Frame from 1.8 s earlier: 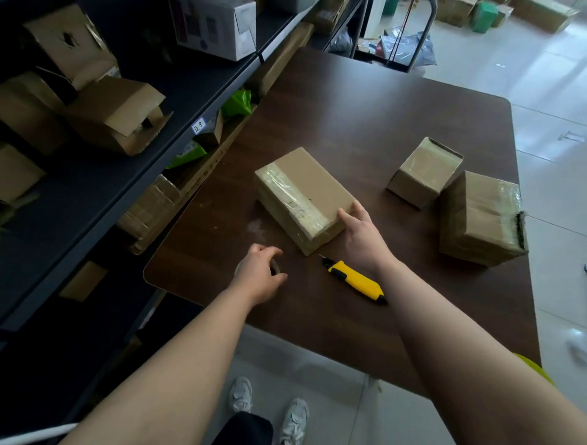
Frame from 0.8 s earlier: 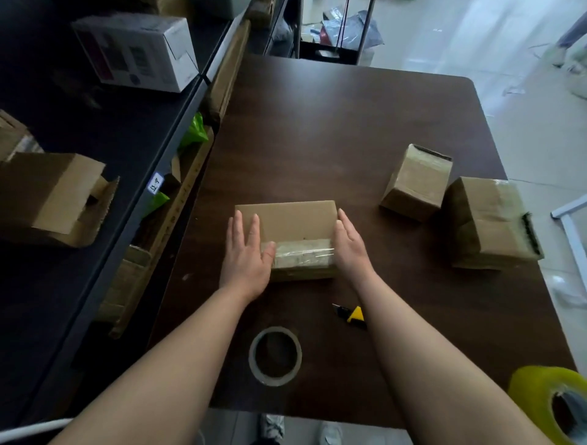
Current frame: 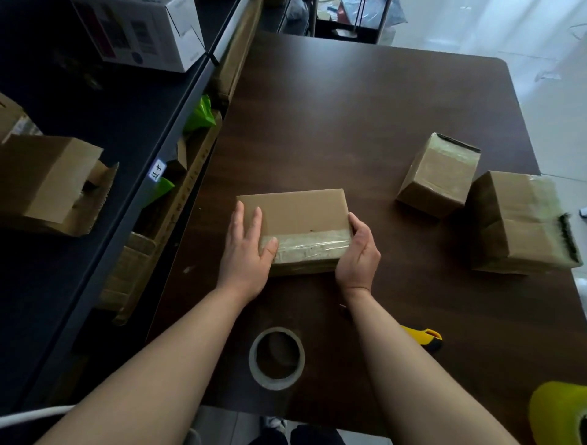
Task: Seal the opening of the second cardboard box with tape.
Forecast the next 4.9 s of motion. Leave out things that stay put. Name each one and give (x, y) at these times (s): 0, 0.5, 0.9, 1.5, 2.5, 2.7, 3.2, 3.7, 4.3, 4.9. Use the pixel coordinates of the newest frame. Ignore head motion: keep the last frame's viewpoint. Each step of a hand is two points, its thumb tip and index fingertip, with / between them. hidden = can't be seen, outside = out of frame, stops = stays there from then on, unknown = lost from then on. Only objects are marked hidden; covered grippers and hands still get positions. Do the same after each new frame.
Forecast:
taped cardboard box with white shipping label: (295, 230) (295, 233) (286, 235) (286, 235) (286, 235) (286, 235) (286, 235) (286, 235) (281, 232) (286, 229)
clear tape roll with green-printed core: (277, 358) (277, 358) (278, 357) (291, 295) (309, 273) (312, 268) (346, 235) (328, 235) (324, 236) (320, 235)
left hand: (274, 237)/(255, 205) (251, 222)/(226, 197) (275, 342)/(269, 319) (274, 255)/(272, 268) (281, 239)/(274, 234) (273, 232)/(269, 229) (238, 226)/(235, 225) (230, 236)/(233, 236) (231, 240)/(233, 239) (242, 245)/(230, 215)
right hand: (363, 228)/(349, 215) (360, 221)/(358, 211) (331, 283)/(328, 283) (303, 275)/(291, 274) (299, 240)/(314, 261) (298, 239)/(313, 252) (313, 208)/(342, 222) (293, 216)/(319, 223) (287, 217)/(303, 217) (294, 201)/(322, 220)

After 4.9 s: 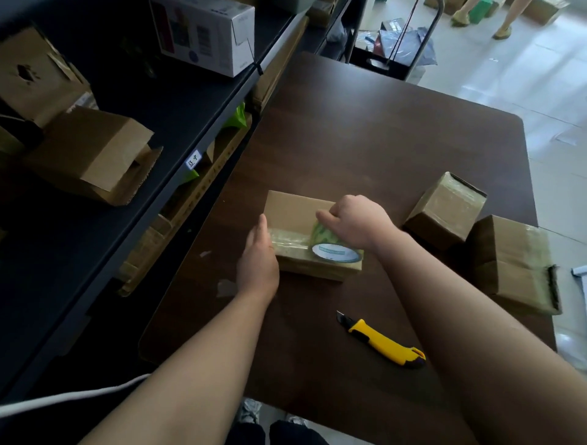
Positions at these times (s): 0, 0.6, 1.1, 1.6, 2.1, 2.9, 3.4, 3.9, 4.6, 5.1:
taped cardboard box with white shipping label: (307, 232) (325, 238) (326, 239) (330, 238) (323, 237) (357, 219) (323, 226) (287, 237) (315, 234) (298, 236)
clear tape roll with green-printed core: (336, 243) (388, 267) (376, 274) (371, 277) (370, 280) (439, 236) (375, 249) (343, 242) (376, 245) (367, 247)
left hand: (260, 241)/(254, 211) (262, 238)/(260, 212) (264, 236)/(261, 212) (307, 240)/(296, 211) (343, 281)/(358, 209) (334, 256)/(330, 166) (306, 272)/(287, 178) (308, 270)/(311, 170) (293, 275)/(288, 201) (266, 282)/(257, 198)
right hand: (316, 210)/(339, 231) (363, 239)/(390, 258) (362, 249)/(381, 270) (366, 255)/(365, 265) (360, 255)/(365, 270) (419, 207)/(437, 222) (357, 228)/(368, 235) (314, 223)/(331, 225) (358, 224)/(374, 231) (347, 213)/(370, 233)

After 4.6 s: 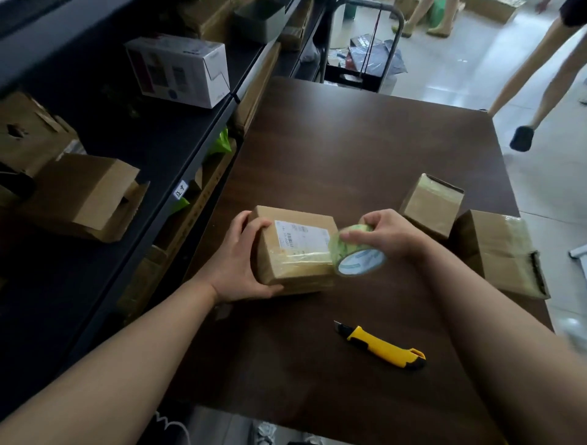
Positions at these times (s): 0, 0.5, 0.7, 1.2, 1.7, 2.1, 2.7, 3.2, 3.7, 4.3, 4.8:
taped cardboard box with white shipping label: (293, 250) (281, 253) (279, 253) (284, 252) (283, 250) (280, 246) (325, 239) (307, 243) (276, 250) (249, 270) (294, 246)
clear tape roll with green-printed core: (358, 252) (350, 255) (352, 257) (362, 248) (354, 255) (348, 262) (392, 230) (373, 250) (334, 261) (304, 256) (358, 244)
left hand: (282, 290)/(271, 220) (259, 300)/(242, 220) (255, 302)/(238, 224) (258, 305)/(238, 230) (260, 308)/(238, 234) (302, 292)/(279, 215) (342, 257)/(330, 179) (307, 281)/(290, 202) (270, 294)/(245, 215) (276, 278)/(267, 197) (278, 291)/(261, 208)
right hand: (338, 234)/(355, 239) (328, 224)/(352, 241) (325, 233)/(350, 245) (328, 236)/(361, 238) (324, 243)/(356, 244) (319, 248)/(339, 252) (379, 205)/(401, 220) (354, 232)/(371, 239) (310, 247)/(322, 247) (283, 241)/(300, 249) (336, 230)/(364, 234)

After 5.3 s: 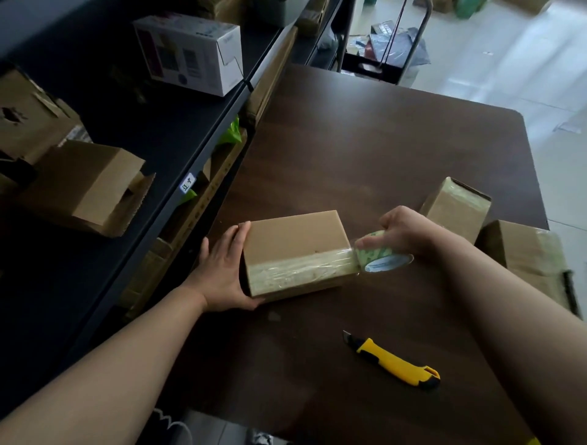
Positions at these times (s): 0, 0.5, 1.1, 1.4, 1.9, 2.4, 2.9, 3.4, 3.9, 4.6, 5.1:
taped cardboard box with white shipping label: (299, 254) (297, 250) (295, 236) (296, 231) (303, 240) (315, 253) (315, 253) (315, 253) (315, 253) (250, 244) (274, 243)
clear tape roll with green-printed core: (384, 254) (380, 260) (343, 288) (327, 297) (320, 310) (321, 311) (313, 312) (308, 316) (287, 322) (255, 307) (238, 309)
yellow and black utility knife: (394, 362) (394, 362) (394, 362) (394, 362) (394, 362) (394, 362) (386, 332) (341, 290) (369, 315) (393, 322) (393, 322)
left hand: (265, 303)/(245, 218) (265, 303)/(246, 222) (286, 253)/(271, 212) (298, 250)/(273, 212) (292, 244)/(276, 206) (319, 292)/(295, 296) (310, 297)/(304, 286) (302, 287)/(296, 290) (297, 290)/(290, 292) (263, 298)/(256, 284) (271, 323)/(282, 318)
right hand: (353, 243)/(389, 242) (347, 252)/(377, 247) (329, 261)/(347, 282) (326, 284)/(338, 302) (323, 303)/(327, 318) (330, 304)/(327, 308) (370, 323)/(372, 314) (338, 287)/(336, 287) (360, 293)/(366, 278) (277, 278)/(270, 244) (344, 238)/(322, 218)

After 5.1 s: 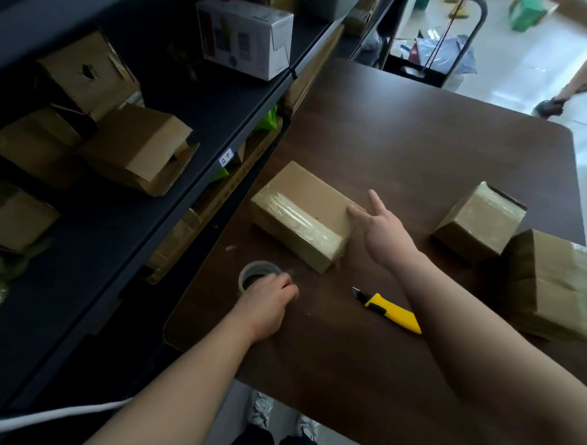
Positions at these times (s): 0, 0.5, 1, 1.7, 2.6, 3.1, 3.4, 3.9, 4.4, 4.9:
taped cardboard box with white shipping label: (305, 215) (319, 208) (318, 193) (311, 197) (312, 207) (340, 206) (344, 222) (344, 217) (343, 221) (351, 206)
clear tape roll with green-printed core: (260, 279) (266, 296) stops
left hand: (290, 296)/(300, 294) (299, 207)/(262, 180) (302, 195)/(273, 174) (287, 190)/(262, 175) (265, 180)/(263, 201) (279, 174)/(287, 186) (296, 179)/(290, 183) (341, 183)/(326, 187) (314, 181)/(314, 187) (298, 187)/(300, 202)
right hand: (371, 225)/(350, 204) (347, 217)/(367, 205) (343, 205)/(367, 203) (353, 203)/(365, 200) (370, 205)/(352, 223) (411, 210)/(393, 210) (399, 199)/(389, 201) (352, 182)/(351, 204) (376, 197)/(363, 211) (380, 220)/(405, 226)

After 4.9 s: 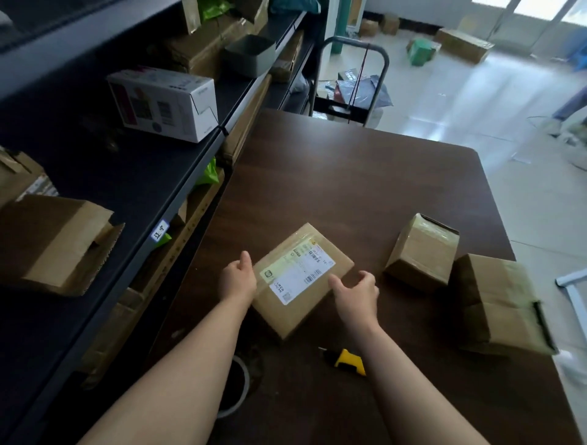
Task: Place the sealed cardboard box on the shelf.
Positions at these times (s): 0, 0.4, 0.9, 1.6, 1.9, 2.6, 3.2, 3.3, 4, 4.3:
taped cardboard box with white shipping label: (295, 278) (292, 278) (233, 262) hidden hidden hidden hidden hidden hidden hidden
left hand: (243, 252)/(248, 265) (256, 274)/(261, 270) (163, 265)/(170, 261) unknown
right hand: (331, 273)/(357, 271) (315, 272)/(321, 262) (275, 230)/(298, 195) unknown

